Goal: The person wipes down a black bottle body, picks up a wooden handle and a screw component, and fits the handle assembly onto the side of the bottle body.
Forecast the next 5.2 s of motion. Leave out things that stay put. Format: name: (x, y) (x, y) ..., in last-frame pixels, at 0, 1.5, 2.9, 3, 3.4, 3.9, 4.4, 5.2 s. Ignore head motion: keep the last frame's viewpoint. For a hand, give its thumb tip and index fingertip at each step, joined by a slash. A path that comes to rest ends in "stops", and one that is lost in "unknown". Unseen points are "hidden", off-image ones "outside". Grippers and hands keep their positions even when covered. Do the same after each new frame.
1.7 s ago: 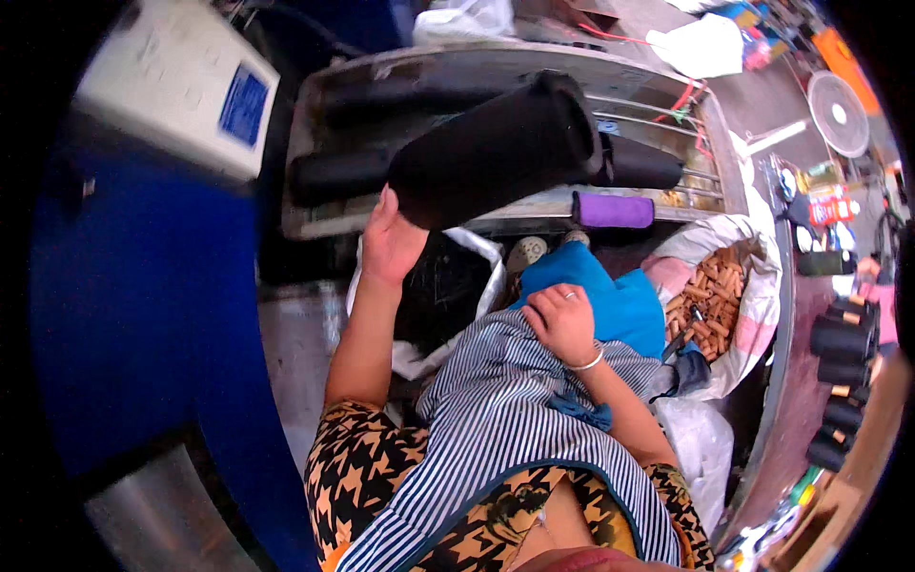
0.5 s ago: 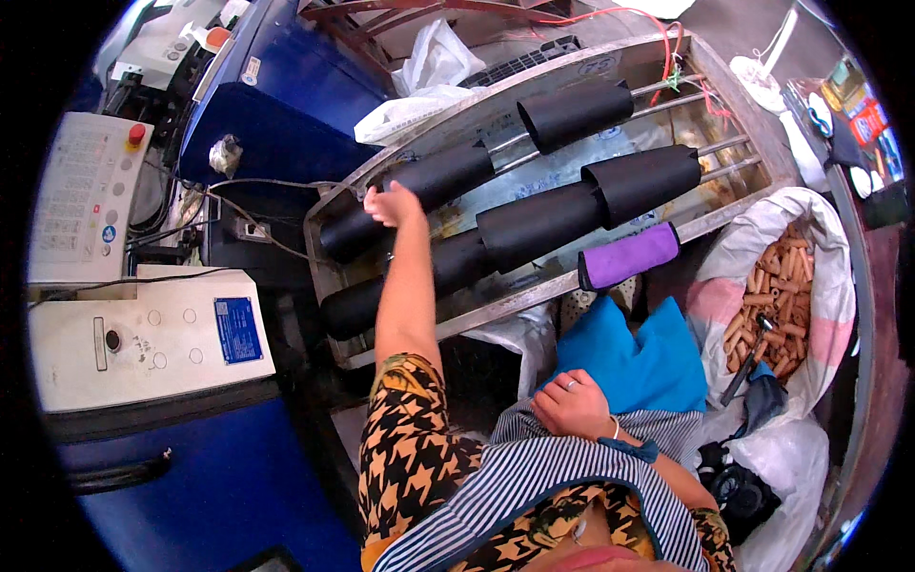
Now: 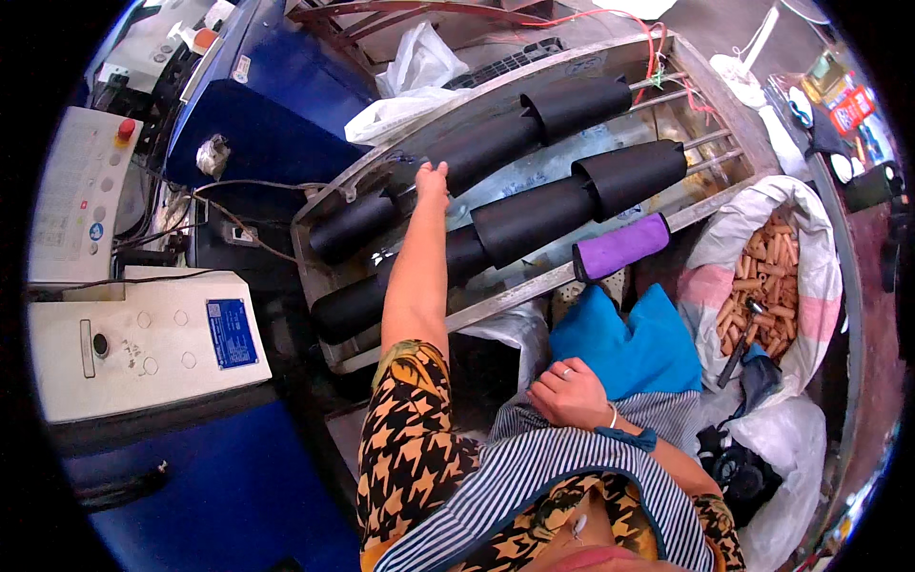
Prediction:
black bottle body: (483, 147) (734, 290) (530, 128) (525, 135) (527, 152) (506, 170) (471, 157) (669, 284)
left hand: (453, 161)/(438, 161) (697, 287)/(698, 279) (480, 150)/(477, 141) (473, 148)/(471, 141) (475, 159)/(478, 153) (455, 172)/(453, 168) (434, 160)/(425, 157) (631, 302)/(632, 290)
right hand: (538, 392)/(547, 390) (608, 395)/(611, 381) (604, 386)/(606, 384) (604, 386)/(606, 384) (604, 386)/(605, 383) (603, 386)/(606, 386) (604, 387)/(608, 386) (764, 326)/(766, 312)

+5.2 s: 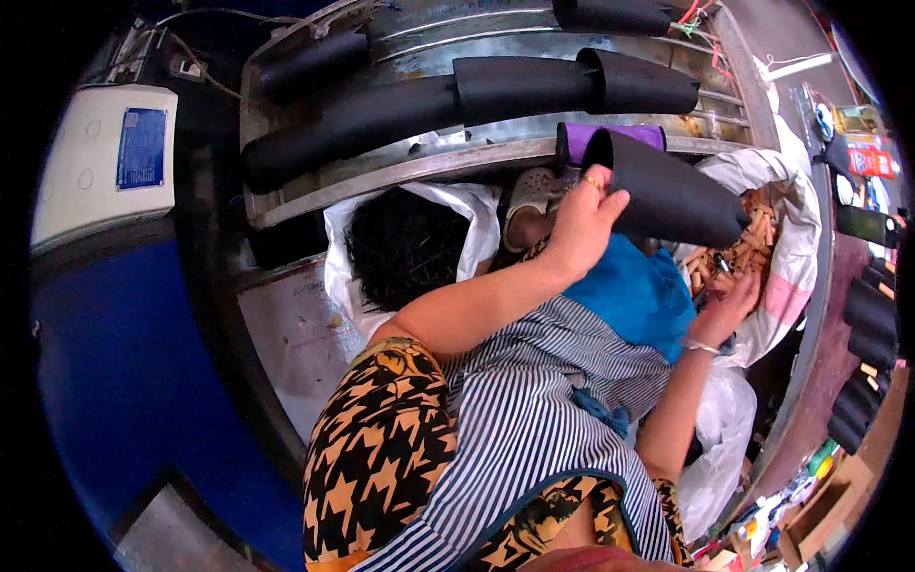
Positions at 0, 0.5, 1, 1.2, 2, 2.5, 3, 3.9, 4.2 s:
black bottle body: (665, 190) (682, 223) (706, 241) (717, 230) (514, 98) (438, 188) (418, 158) (382, 186) (394, 168)
blue and dark wiping mitt: (711, 333) (711, 333) (711, 333) (711, 333) (711, 333) (711, 333) (718, 341) (718, 315) (628, 235)
left hand: (618, 195)/(621, 184) (638, 227)/(643, 216) (653, 216)/(648, 205) (651, 196)/(654, 190) (411, 115)/(439, 97) (375, 152)/(354, 113) (386, 135)/(401, 96) (387, 148)/(369, 117) (350, 170)/(347, 143)
right hand: (741, 276)/(743, 265) (746, 265)/(746, 258) (766, 284)/(775, 273) (777, 286)/(789, 271) (622, 213)/(655, 148) (474, 219)/(466, 193) (691, 298)/(708, 291) (764, 336)/(751, 320) (622, 272)/(628, 272)

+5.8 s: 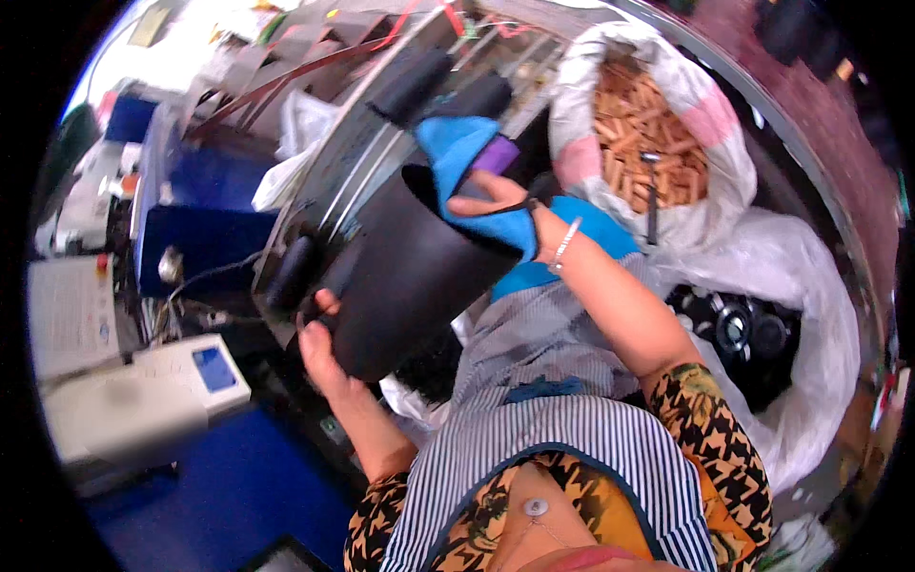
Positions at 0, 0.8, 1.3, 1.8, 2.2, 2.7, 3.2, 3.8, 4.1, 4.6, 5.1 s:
black bottle body: (415, 272) (573, 261) (570, 271) (570, 277) (575, 273) (580, 274) (590, 278) (593, 286) (598, 284) (585, 298) (587, 293)
blue and dark wiping mitt: (475, 183) (684, 184) stops
wooden handle: hidden hidden (658, 165) (560, 282) (554, 293) (570, 308) (559, 304) (547, 300) (547, 289) (559, 302) (566, 296)
left hand: (314, 323)/(328, 300) (485, 303)/(486, 282) (480, 309)/(487, 284) (505, 314)/(505, 292) (521, 317)/(517, 296) (537, 319)/(534, 301) (541, 323)/(539, 304) (522, 316)/(513, 291) (526, 308)/(510, 283) (536, 329)/(520, 294) (535, 317)/(522, 288)
right hand: (458, 202)/(441, 192) (605, 185)/(605, 182) (654, 196)/(656, 170) (559, 296)/(565, 270) (562, 303)/(553, 286) (560, 327)/(561, 301) (550, 329)/(559, 312) (650, 243)/(653, 238) (721, 331)/(733, 317) (736, 332)/(757, 327) (696, 310)/(711, 313)

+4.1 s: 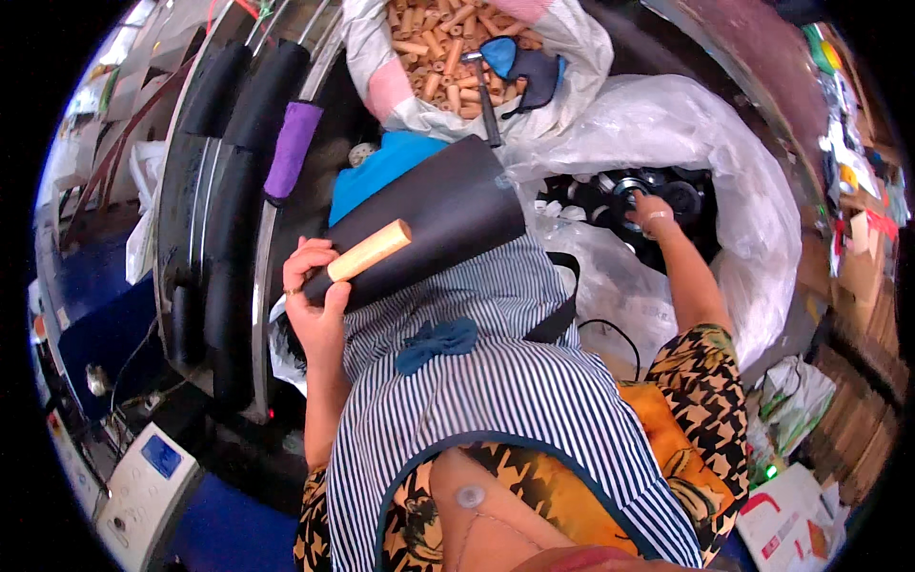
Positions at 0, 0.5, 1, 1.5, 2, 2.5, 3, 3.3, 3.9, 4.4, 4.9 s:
black bottle body: (429, 219) (276, 346) (284, 338) (292, 342) (225, 350) (190, 492) (229, 360) (197, 418) (257, 349) (345, 217) (342, 194)
wooden handle: (369, 250) (281, 340) (281, 338) (296, 364) (180, 387) (223, 342) (207, 468) (211, 365) (234, 334) (269, 237) (298, 269)
round black base cap: hidden hidden hidden (615, 210) (371, 173) (378, 353) (464, 165) (410, 222) (417, 173) hidden hidden
left hand: (350, 283)/(327, 260) (372, 301)/(339, 269) (371, 285)/(340, 261) (398, 293)/(363, 277) (255, 338)/(242, 323) (254, 305)/(278, 284) (313, 369)/(281, 366) (247, 344)/(229, 333) (267, 330)/(258, 318) (278, 266)/(294, 249) (324, 282)/(336, 279)
right hand: (627, 210)/(638, 192) (648, 206)/(670, 195) (595, 195)/(614, 193) (637, 185)/(621, 172) (402, 170)/(379, 122) (438, 445)/(374, 405) (479, 145)/(429, 125) (435, 247)/(400, 155) (421, 184)/(390, 159) (590, 177)/(594, 182) (590, 196)/(590, 183)

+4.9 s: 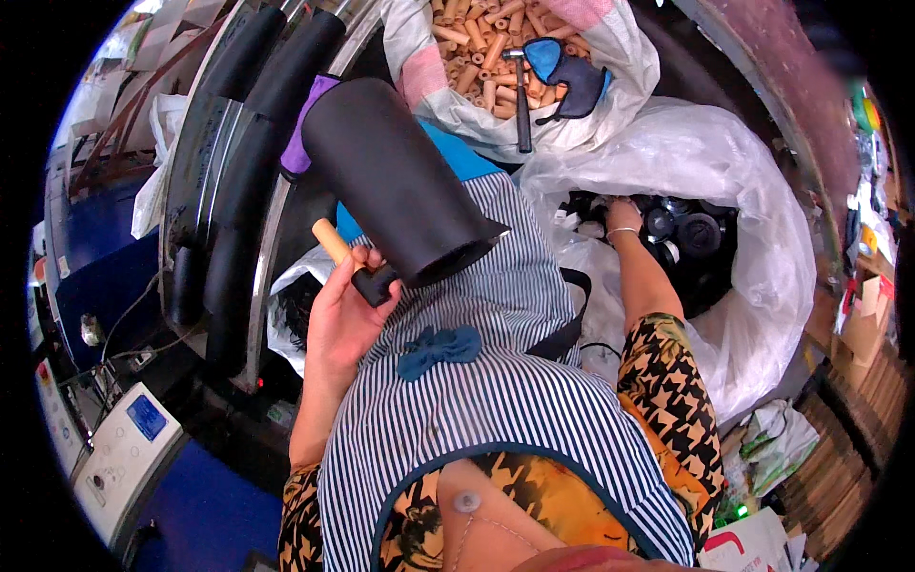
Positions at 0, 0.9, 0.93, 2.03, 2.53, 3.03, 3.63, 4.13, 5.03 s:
black bottle body: (397, 179) (287, 214) (283, 216) (248, 200) (371, 17) (771, 32) hidden hidden hidden
wooden handle: (335, 245) (255, 304) (255, 305) (261, 297) (403, 140) (788, 75) hidden hidden hidden
black screw lid with white ring: hidden (421, 207) (420, 206) (426, 146) (706, 30) hidden hidden hidden hidden
left hand: (345, 258)/(358, 257) (340, 235)/(357, 225) (338, 234)/(356, 224) (345, 225)/(346, 219) (471, 159)/(450, 112) (438, 225)/(431, 200) (453, 205)/(448, 199) (446, 224)/(448, 209) (381, 239)/(374, 219)
right hand: (610, 210)/(612, 198) (467, 224)/(428, 169) (463, 229)/(414, 177) (413, 171)/(434, 126) (533, 121)/(507, 100) (810, 54)/(805, 60) (603, 15)/outside (462, 163)/(445, 132) (454, 152)/(440, 130)

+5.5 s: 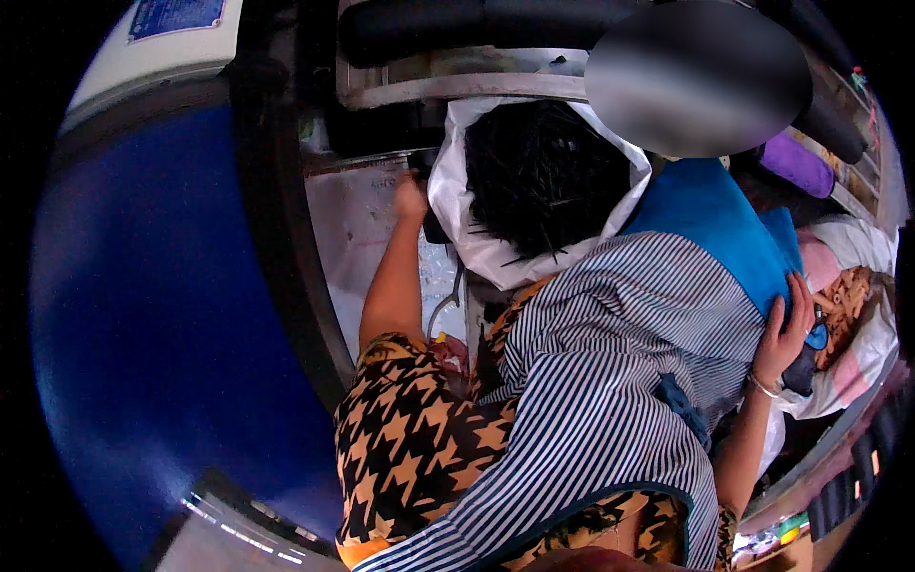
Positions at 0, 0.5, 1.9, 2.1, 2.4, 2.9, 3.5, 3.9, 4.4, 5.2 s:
black bottle body: hidden hidden (347, 196) (350, 169) (518, 143) (561, 196) (530, 127) hidden outside outside
left hand: (418, 178)/(414, 173) (437, 176)/(434, 170) (308, 229)/(303, 224) (316, 155)/(326, 148) (420, 76)/(436, 85) (482, 60)/(493, 80) (486, 54)/(509, 61) outside outside unknown
right hand: (783, 299)/(793, 276) (784, 304)/(797, 283) (667, 310)/(672, 294) (683, 309)/(697, 294) (579, 282)/(595, 247) (534, 232)/(539, 190) (672, 193)/(686, 184) (657, 213)/(662, 217) (649, 223)/(654, 217) (640, 202)/(645, 198)

